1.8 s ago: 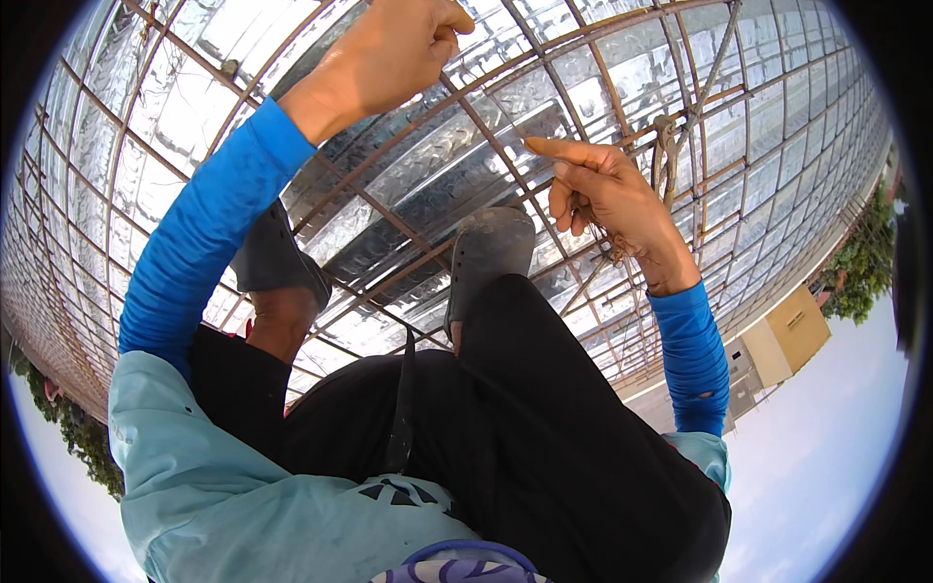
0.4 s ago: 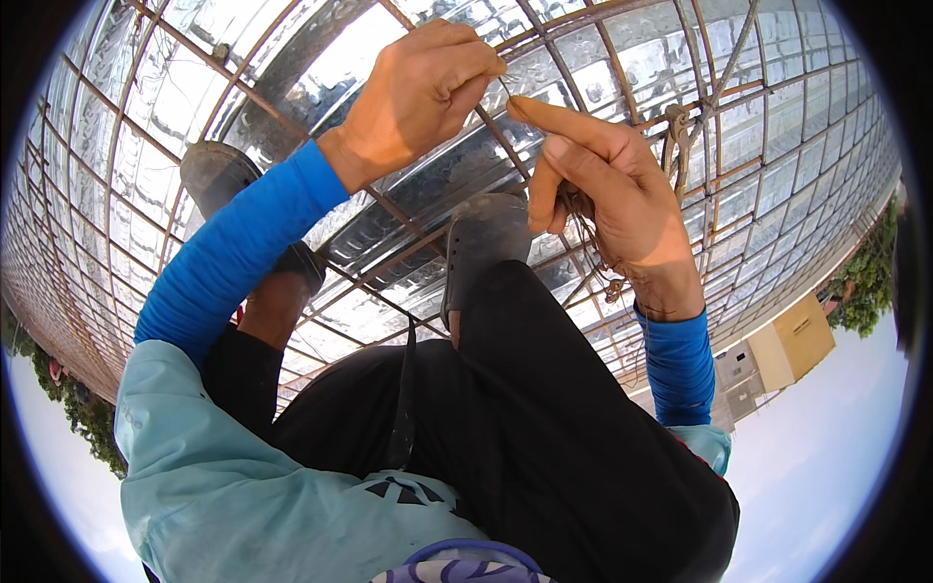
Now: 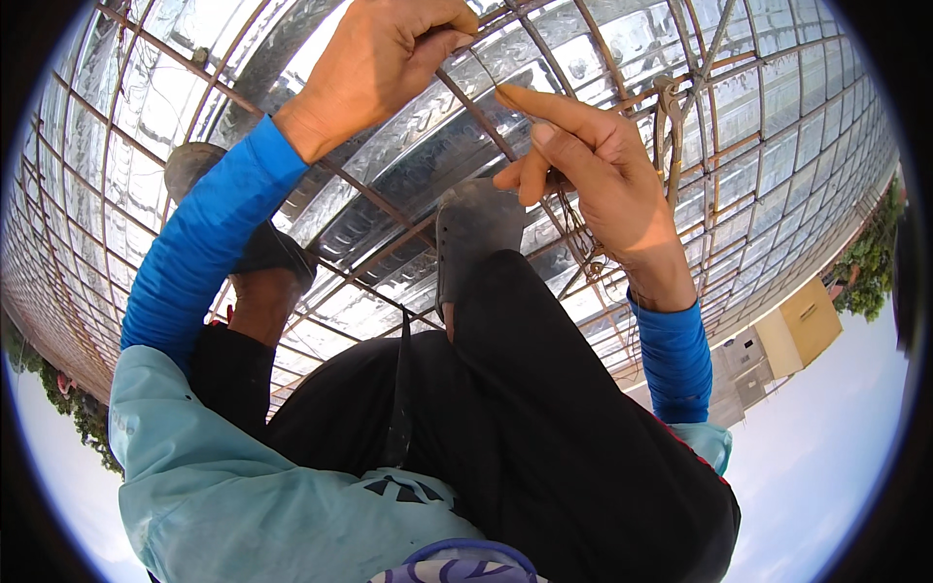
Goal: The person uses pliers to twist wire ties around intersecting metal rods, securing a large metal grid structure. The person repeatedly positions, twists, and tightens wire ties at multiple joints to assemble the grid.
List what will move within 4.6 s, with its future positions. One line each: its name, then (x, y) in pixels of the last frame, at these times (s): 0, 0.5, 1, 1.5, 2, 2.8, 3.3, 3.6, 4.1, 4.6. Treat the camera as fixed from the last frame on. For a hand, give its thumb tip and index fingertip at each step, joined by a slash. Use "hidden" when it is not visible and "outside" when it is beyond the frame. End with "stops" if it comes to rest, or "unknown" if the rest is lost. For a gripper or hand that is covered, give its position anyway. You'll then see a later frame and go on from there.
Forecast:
rusty steel pincer pliers: (668, 128) (668, 128) (668, 128) (668, 128) (668, 128) (668, 128) (669, 142) (711, 130) hidden (568, 106)
bundle of thin tie wire: (574, 226) (592, 216) (619, 144) (643, 3) (659, 113) (639, 134) (586, 122) (586, 122) (586, 122) hidden
left hand: (459, 47)/(470, 33) (462, 64)/(482, 53) (478, 53)/(483, 51) (477, 35)/(491, 38) (506, 52)/(500, 44) (514, 100)/(526, 83) (615, 238)/(601, 236) (663, 226)/(664, 212) (767, 267)/(744, 102) (606, 176)/(608, 194)
right hand: (541, 127)/(502, 101) (552, 93)/(496, 77) (551, 58)/(534, 55) (497, 55)/(498, 58) (471, 56)/(473, 71) (573, 215)/(542, 214) (673, 177)/(672, 169) (768, 203)/(762, 196) unknown

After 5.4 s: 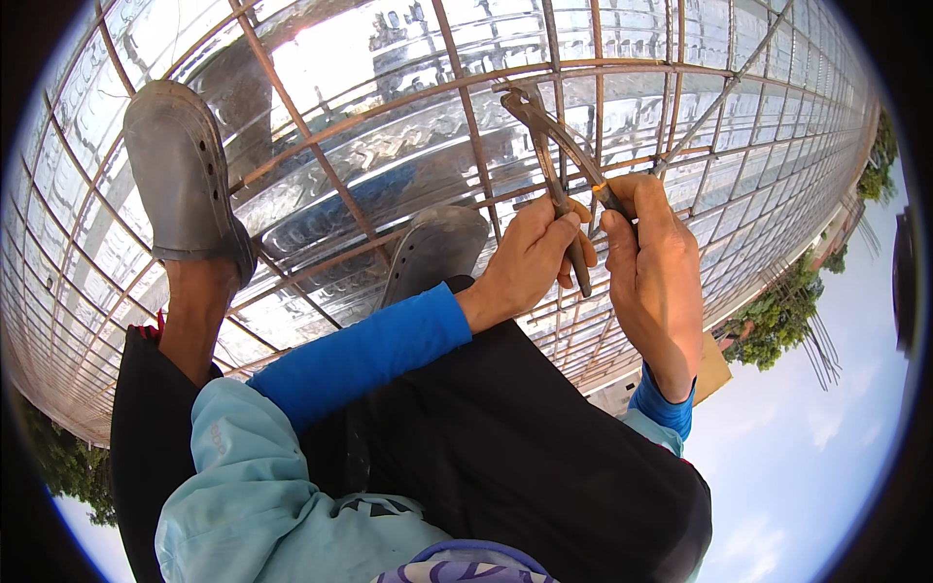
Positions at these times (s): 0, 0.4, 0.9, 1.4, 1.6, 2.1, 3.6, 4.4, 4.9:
rusty steel pincer pliers: (557, 153) (555, 156) (552, 153) (552, 154) (554, 152) (556, 141) (567, 166) (535, 185) (537, 173)
bundle of thin tie wire: hidden hidden hidden hidden hidden hidden (613, 260) (594, 229) (587, 219)
left hand: (575, 215)/(588, 223) (588, 223)/(601, 229) (571, 220)/(587, 233) (577, 222)/(592, 237) (583, 223)/(585, 238) (558, 194)/(559, 186) (556, 156)/(539, 171) (538, 131)/(550, 134) (535, 125)/(554, 139)
right hand: (617, 214)/(617, 193) (608, 225)/(609, 204) (606, 226)/(605, 205) (594, 255)/(609, 185) (600, 256)/(620, 177) (629, 229)/(645, 179) (603, 236)/(581, 244) (575, 233)/(549, 256) (571, 258)/(590, 213)

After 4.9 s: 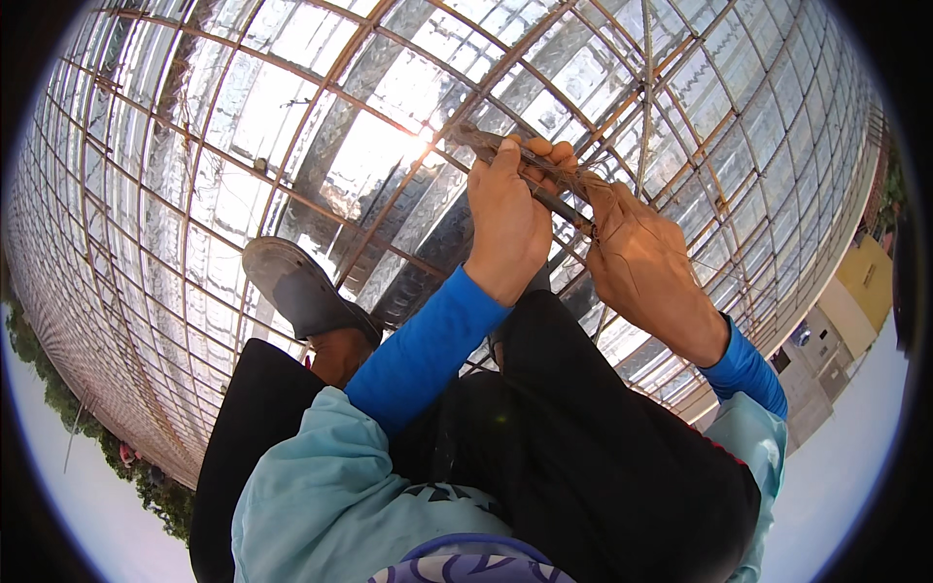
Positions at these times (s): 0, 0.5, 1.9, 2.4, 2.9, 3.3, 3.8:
rusty steel pincer pliers: (536, 175) (536, 173) (540, 140) (538, 138) (539, 156) (569, 183) (538, 183)
bundle of thin tie wire: (586, 189) (554, 171) hidden hidden (576, 219) (582, 214) (517, 250)
left hand: (503, 142)/(525, 141) (488, 144)/(522, 161) (515, 120)/(544, 145) (493, 140)/(542, 150) (504, 163)/(525, 167) (508, 156)/(527, 164) (482, 172)/(491, 181)
right hand: (595, 231)/(589, 183) (574, 223)/(582, 247) (632, 150)/(636, 148) (621, 160)/(634, 148) (586, 199)/(605, 214) (605, 222)/(592, 207) (577, 230)/(562, 212)

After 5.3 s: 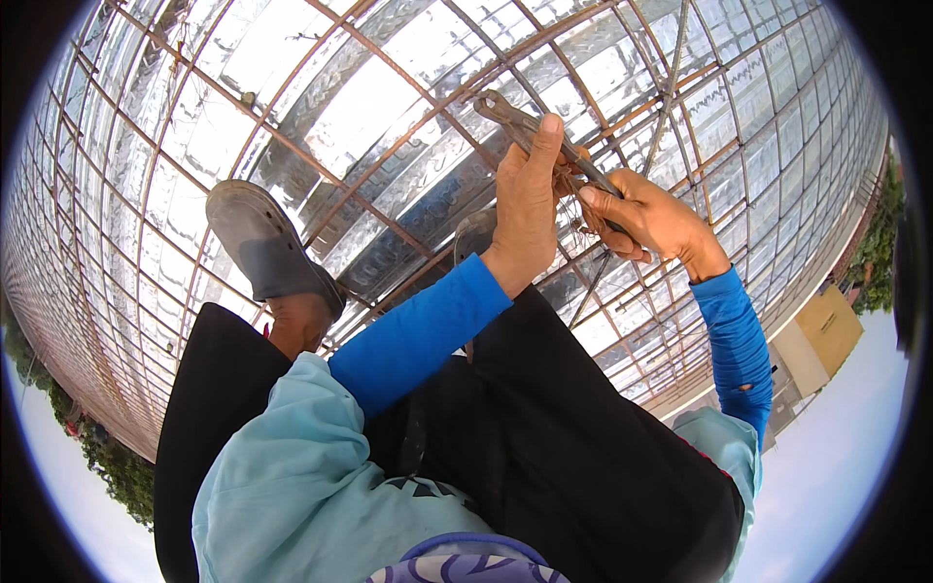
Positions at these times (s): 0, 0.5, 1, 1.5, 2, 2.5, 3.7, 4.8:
rusty steel pincer pliers: (545, 149) (555, 152) (545, 145) (538, 146) (530, 165) (538, 168) (536, 175) (540, 176)
bundle of thin tie wire: (576, 189) (582, 188) (582, 197) (581, 199) (555, 219) (581, 222) (557, 212) (577, 231)
left hand: (545, 124)/(559, 145) (540, 111)/(556, 130) (545, 114)/(551, 129) (546, 117)/(555, 136) (532, 121)/(551, 147) (529, 117)/(547, 147) (507, 101)/(528, 123) (510, 106)/(531, 129)
right hand: (578, 191)/(611, 238) (598, 255)/(617, 173) (592, 239)/(609, 172) (571, 220)/(598, 174) (572, 208)/(551, 251) (680, 214)/(692, 186) (579, 196)/(556, 235) (581, 208)/(564, 225)

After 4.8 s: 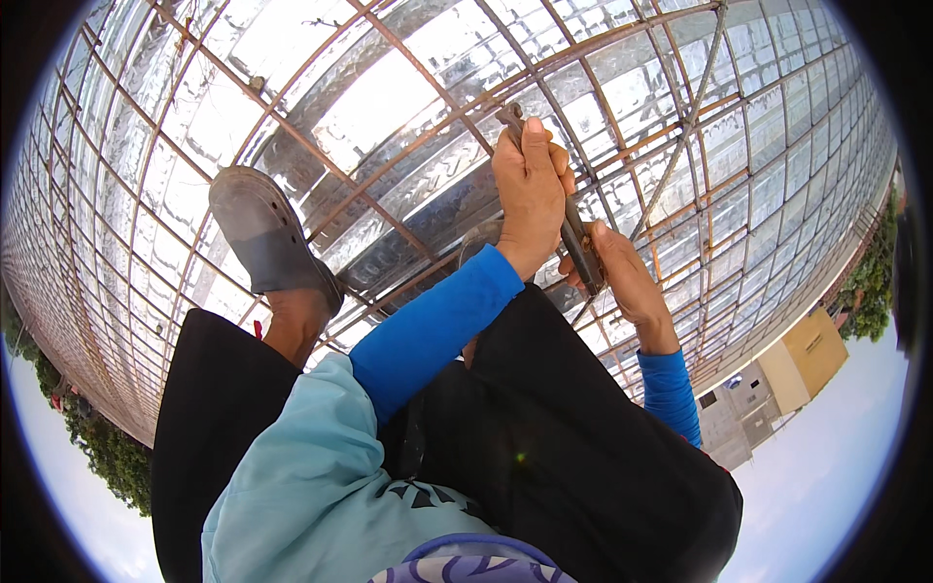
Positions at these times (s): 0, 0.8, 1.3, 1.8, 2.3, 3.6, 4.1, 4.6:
rusty steel pincer pliers: (554, 189) (540, 180) (554, 176) (542, 182) (541, 189) (545, 169) (552, 194) (553, 180)
bundle of thin tie wire: (586, 251) (555, 213) (587, 233) (554, 223) (542, 218) hidden (572, 245) (577, 237)
left hand: (532, 117)/(550, 142) (531, 119)/(553, 138) (535, 124)/(536, 145) (519, 123)/(541, 143) (511, 127)/(545, 131) (549, 123)/(550, 148) (538, 131)/(552, 152) (542, 130)/(554, 150)
right hand: (591, 226)/(571, 239) (578, 218)/(559, 269) (561, 274)/(583, 211) (576, 222)/(553, 263) (570, 241)/(554, 255) (561, 237)/(574, 243) (576, 230)/(549, 258) (551, 254)/(572, 223)

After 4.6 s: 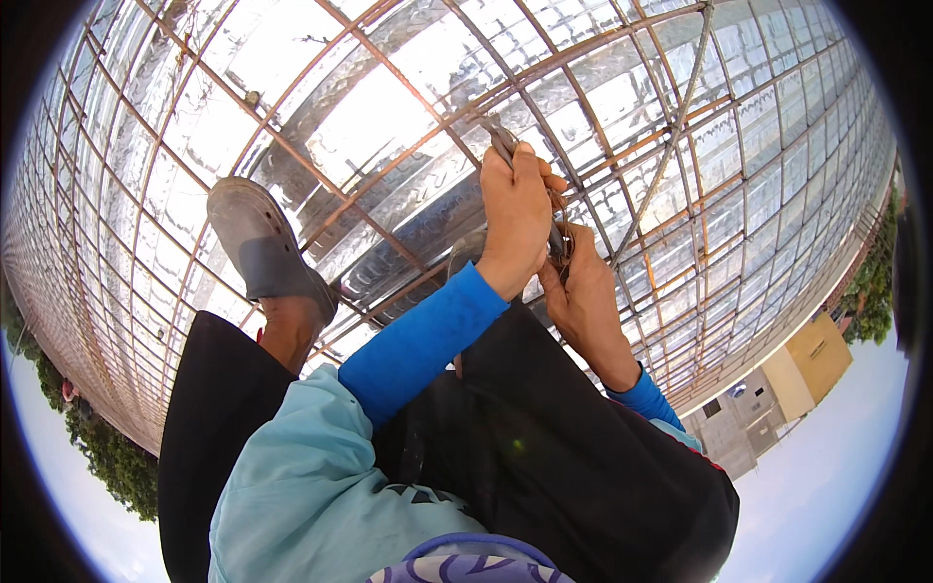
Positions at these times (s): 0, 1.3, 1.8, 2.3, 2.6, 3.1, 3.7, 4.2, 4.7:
rusty steel pincer pliers: (536, 189) (575, 177) (683, 231) (742, 164) (718, 140) (701, 167) stops
bundle of thin tie wire: (561, 245) hidden hidden hidden (612, 68) (693, 55) hidden hidden hidden
left hand: (524, 140)/(537, 159) (543, 96)/(557, 119) (584, 134)/(596, 117) (589, 25)/(601, 18) outside unknown
right hand: (536, 263)/(558, 232) (538, 222)/(565, 192) (639, 266)/(601, 208) (681, 175)/(701, 154) (659, 155)/(695, 136) (684, 160)/(719, 139) unknown

